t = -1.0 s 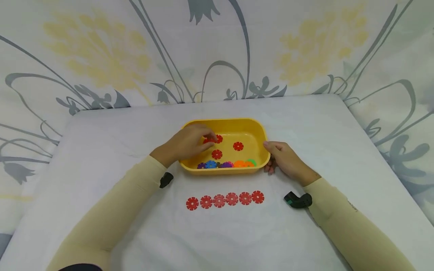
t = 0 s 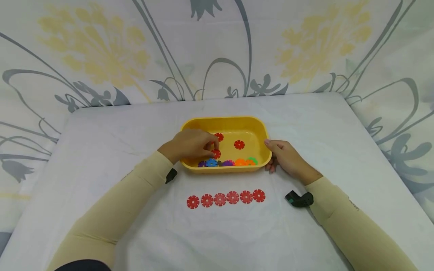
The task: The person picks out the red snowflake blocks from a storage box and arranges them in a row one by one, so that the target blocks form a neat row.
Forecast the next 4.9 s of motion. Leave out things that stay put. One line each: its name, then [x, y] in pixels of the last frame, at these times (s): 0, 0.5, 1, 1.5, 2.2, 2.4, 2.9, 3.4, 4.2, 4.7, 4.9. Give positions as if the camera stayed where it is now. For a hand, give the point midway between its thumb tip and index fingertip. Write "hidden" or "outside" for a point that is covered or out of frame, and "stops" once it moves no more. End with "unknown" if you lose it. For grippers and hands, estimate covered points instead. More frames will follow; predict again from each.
red snowflake block: [216, 154] [216, 154] [215, 153] [215, 152] [203, 141] [203, 144] [193, 160] [185, 160] [176, 163] [174, 159] [175, 159]
left hand: [218, 155] [218, 155] [215, 155] [216, 153] [207, 143] [203, 148] [196, 162] [188, 163] [180, 166] stops

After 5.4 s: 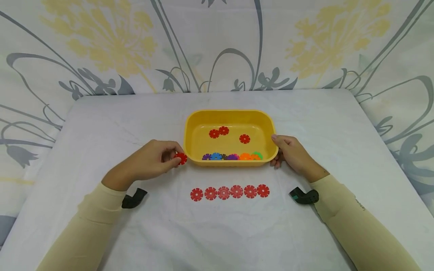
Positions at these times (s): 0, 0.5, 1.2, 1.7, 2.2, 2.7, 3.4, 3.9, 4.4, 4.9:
red snowflake block: [181, 159] [174, 164] [182, 192] [185, 195] stops
red snowflake block: [214, 133] [214, 133] [214, 133] [214, 133] [214, 133] [214, 133] [214, 133] [216, 135] [215, 137] [230, 134]
left hand: [185, 161] [177, 167] [186, 190] [187, 193] [187, 192] [201, 158] [220, 136] [217, 138] [217, 139] [234, 137]

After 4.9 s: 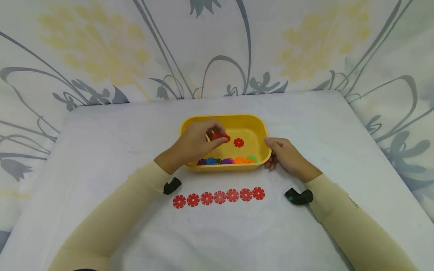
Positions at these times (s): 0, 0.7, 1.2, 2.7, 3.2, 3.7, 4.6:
red snowflake block: [223, 138] [269, 191] stops
left hand: [227, 140] [272, 189] [274, 189] [225, 135] [222, 138] [219, 142] [217, 132]

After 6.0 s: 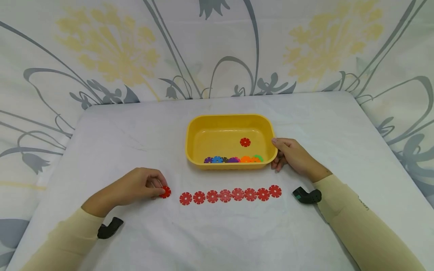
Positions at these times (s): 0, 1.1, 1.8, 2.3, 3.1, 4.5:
red snowflake block: [165, 192] [173, 196] stops
red snowflake block: [245, 142] [245, 142] [245, 142] [246, 143] [247, 144] [239, 126]
left hand: [167, 190] [200, 162] [255, 135] [254, 137] [253, 143] [241, 133]

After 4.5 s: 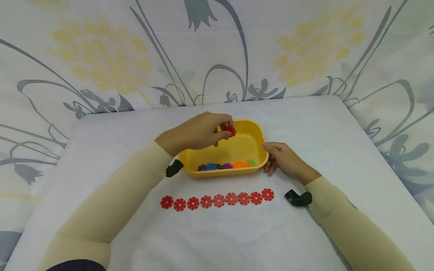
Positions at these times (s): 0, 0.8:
red snowflake block: [230, 131] [147, 181]
left hand: [233, 137] [153, 182]

